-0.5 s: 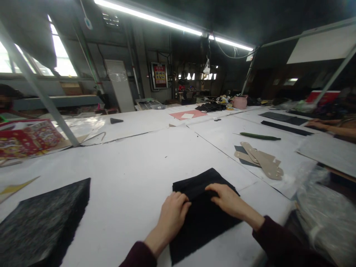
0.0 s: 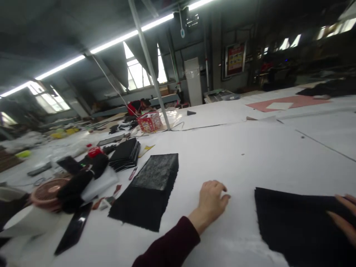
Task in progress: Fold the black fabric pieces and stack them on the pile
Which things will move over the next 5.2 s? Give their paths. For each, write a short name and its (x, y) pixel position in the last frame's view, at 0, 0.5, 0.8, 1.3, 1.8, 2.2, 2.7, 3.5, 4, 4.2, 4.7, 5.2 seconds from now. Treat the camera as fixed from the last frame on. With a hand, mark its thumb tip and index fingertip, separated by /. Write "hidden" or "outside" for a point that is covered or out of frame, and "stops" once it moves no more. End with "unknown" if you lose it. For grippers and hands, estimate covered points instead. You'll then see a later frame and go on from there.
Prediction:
black fabric piece: (313, 246) (325, 231) stops
black fabric piece: (148, 189) (142, 188) (137, 187) (111, 203) (56, 236) outside outside (174, 252) (174, 247) (173, 246) (172, 245) (172, 265)
left hand: (228, 197)/(225, 193) (154, 199)/(157, 202) (150, 198)/(155, 198) unknown

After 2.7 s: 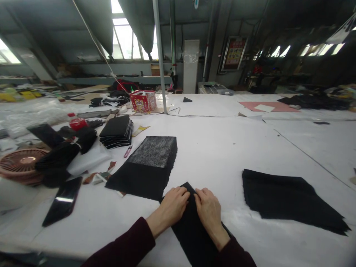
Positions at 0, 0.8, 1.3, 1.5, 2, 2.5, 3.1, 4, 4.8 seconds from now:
black fabric piece: (195, 226) (187, 211) (186, 207) (186, 206) (185, 206) (185, 222) (192, 229) (200, 237) (211, 242)
left hand: (186, 202)/(189, 200) (182, 196)/(192, 187) (181, 195)/(190, 186) (182, 194)/(190, 186) (184, 192)/(187, 182) (181, 193)/(189, 186) (181, 196)/(193, 189) (186, 204)/(202, 199) (195, 213)/(211, 211)
right hand: (198, 195)/(195, 192) (196, 199)/(191, 191) (196, 199)/(190, 192) (196, 199)/(190, 191) (195, 199)/(190, 192) (193, 196)/(188, 190) (201, 205)/(195, 199) (212, 217)/(206, 210) (220, 228)/(214, 220)

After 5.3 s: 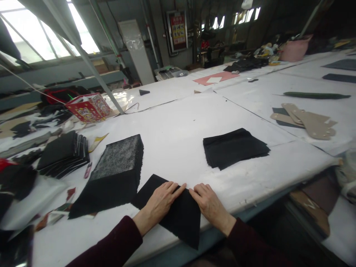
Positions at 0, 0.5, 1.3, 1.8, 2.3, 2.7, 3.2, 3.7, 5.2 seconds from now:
black fabric piece: (175, 209) (178, 210) (176, 208) (176, 205) (216, 175) (234, 138) (233, 139) (233, 138) (200, 147)
left hand: (172, 196)/(186, 186) (176, 198)/(190, 188) (177, 201)/(192, 189) (167, 187)/(170, 187) (199, 176)/(199, 177) (213, 148)/(211, 145) (213, 149)/(207, 146) (213, 149)/(207, 147) (123, 176)/(126, 179)
right hand: (194, 196)/(189, 192) (199, 199)/(193, 195) (205, 201)/(195, 190) (197, 200)/(191, 195) (226, 178)/(216, 170) (241, 134)/(235, 136) (240, 136)/(233, 134) (240, 135)/(234, 133) (176, 160)/(178, 162)

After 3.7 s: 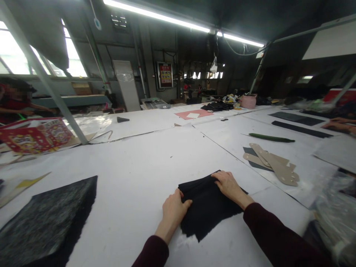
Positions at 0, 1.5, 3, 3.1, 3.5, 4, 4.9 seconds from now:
black fabric piece: (207, 203) (213, 197) stops
black fabric piece: (47, 224) outside hidden hidden outside outside outside
left hand: (188, 201)/(182, 197) outside unknown
right hand: (218, 181)/(211, 177) (132, 235)/(135, 234) (50, 266)/outside (66, 262)/outside outside outside outside

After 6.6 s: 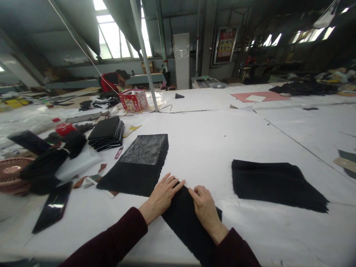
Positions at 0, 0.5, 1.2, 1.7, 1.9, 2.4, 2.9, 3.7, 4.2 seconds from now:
black fabric piece: (187, 220) (187, 220) (188, 219) (188, 220) (189, 220) (190, 222) (189, 220) (193, 215) (259, 220)
left hand: (172, 192)/(186, 181) (175, 193)/(188, 185) (180, 197)/(196, 192) (185, 201)/(201, 197) (187, 203)/(205, 200) (194, 209)/(213, 206) (193, 210)/(218, 209) (185, 193)/(186, 196) (236, 198)/(237, 198)
right hand: (194, 194)/(188, 191) (197, 198)/(191, 194) (208, 206)/(201, 203) (216, 212)/(208, 208) (219, 215)/(212, 211) (224, 220)/(217, 217) (242, 230)/(234, 228) (215, 216)/(211, 209) (278, 205)/(263, 196)

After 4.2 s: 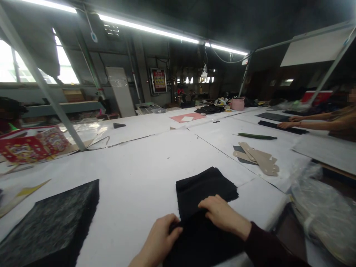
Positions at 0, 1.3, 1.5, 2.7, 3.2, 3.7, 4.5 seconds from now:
black fabric piece: (203, 239) (198, 193) stops
black fabric piece: (50, 230) outside outside hidden hidden outside outside
left hand: (178, 230)/(179, 229) outside outside unknown
right hand: (210, 214)/(199, 210) (164, 206)/(164, 198) (116, 242)/(113, 239) unknown

